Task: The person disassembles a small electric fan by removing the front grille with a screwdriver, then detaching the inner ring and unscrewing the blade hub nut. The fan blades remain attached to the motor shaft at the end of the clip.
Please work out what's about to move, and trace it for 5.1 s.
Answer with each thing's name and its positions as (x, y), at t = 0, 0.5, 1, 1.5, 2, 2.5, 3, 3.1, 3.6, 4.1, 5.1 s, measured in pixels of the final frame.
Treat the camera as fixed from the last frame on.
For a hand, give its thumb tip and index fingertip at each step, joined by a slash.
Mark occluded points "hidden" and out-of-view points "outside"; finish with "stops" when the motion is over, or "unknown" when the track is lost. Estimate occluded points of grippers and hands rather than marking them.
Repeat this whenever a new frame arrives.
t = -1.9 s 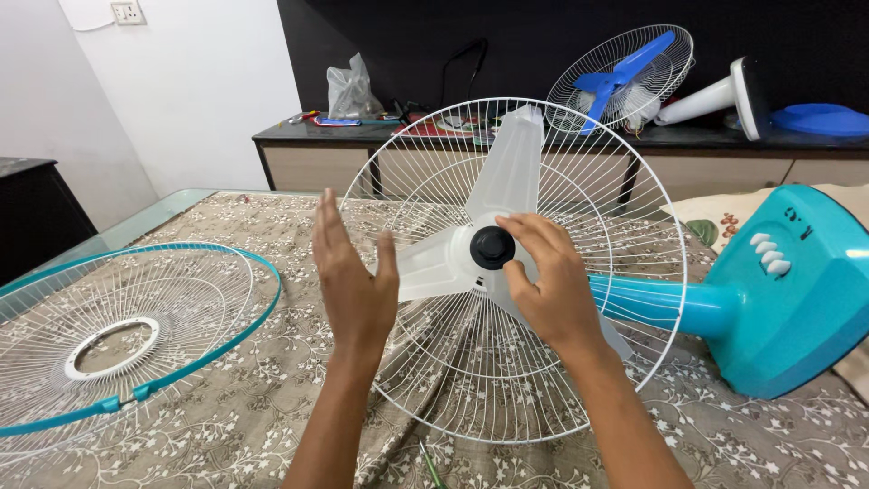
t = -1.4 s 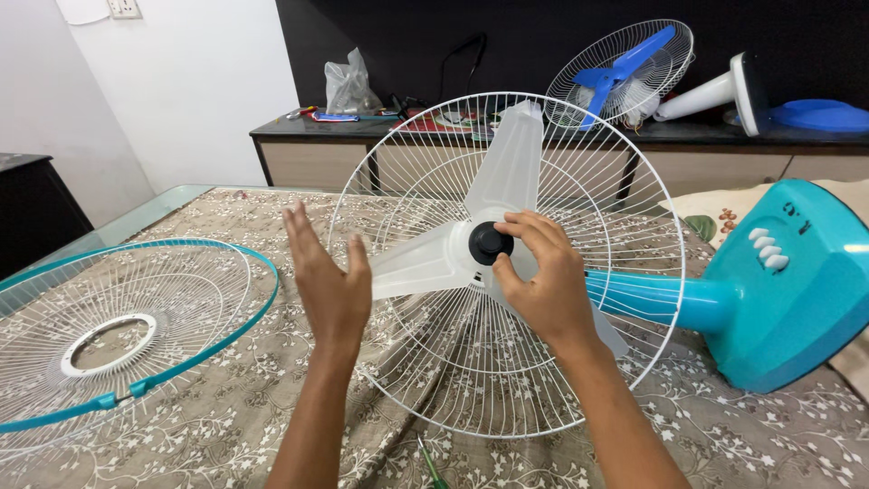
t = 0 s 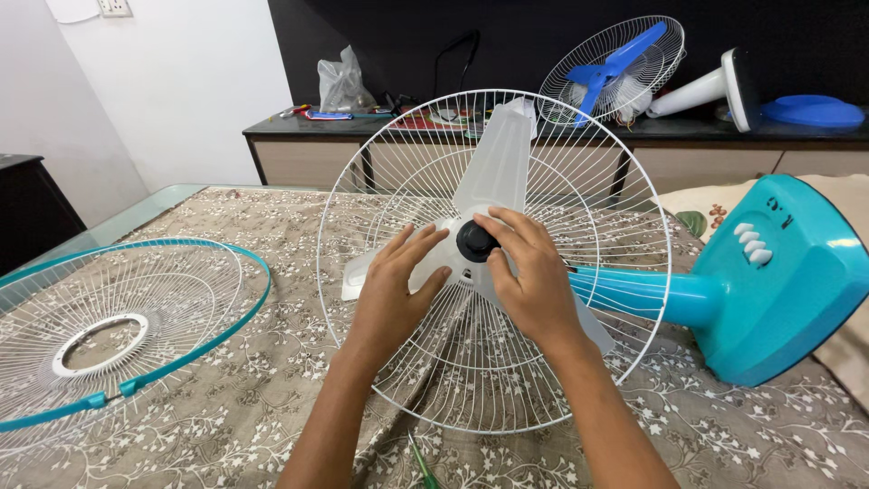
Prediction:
right hand: (494, 251)/(478, 216) (480, 255)/(489, 228) (482, 259)/(488, 229) (478, 261)/(481, 209) (473, 261)/(492, 233) (478, 261)/(479, 223) (472, 260)/(492, 230) (469, 264)/(493, 210) (474, 260)/(489, 228) (478, 261)/(474, 223) (475, 263)/(487, 228)

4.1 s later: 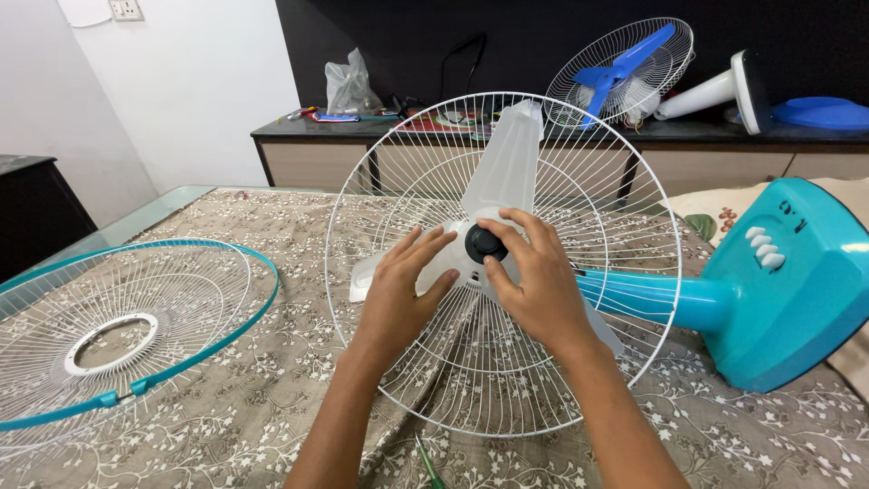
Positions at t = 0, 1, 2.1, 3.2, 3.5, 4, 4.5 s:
right hand: (486, 262)/(482, 224) (483, 264)/(495, 229) (471, 259)/(499, 231) (474, 260)/(499, 228) (489, 261)/(485, 227) (476, 260)/(499, 231) (485, 264)/(490, 227)

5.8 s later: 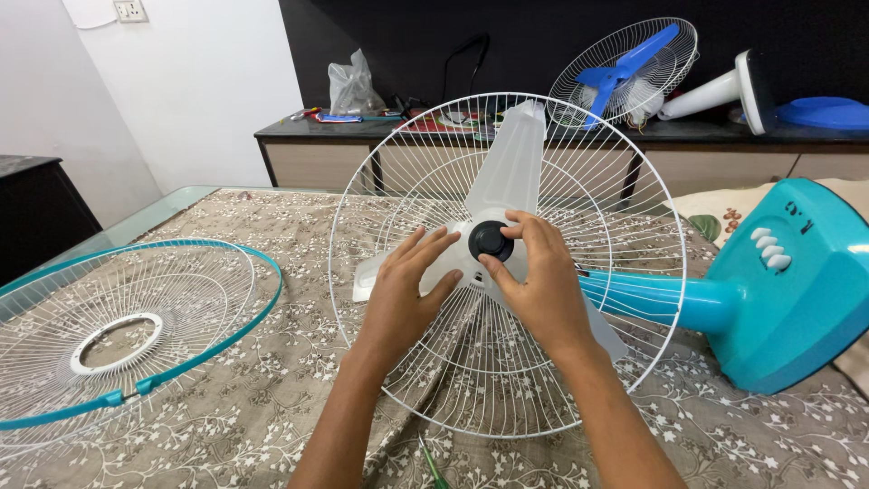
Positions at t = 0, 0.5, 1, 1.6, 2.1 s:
right hand: (478, 262)/(502, 233) (497, 257)/(484, 222) (479, 259)/(504, 232) (495, 262)/(495, 226) (484, 263)/(506, 220)

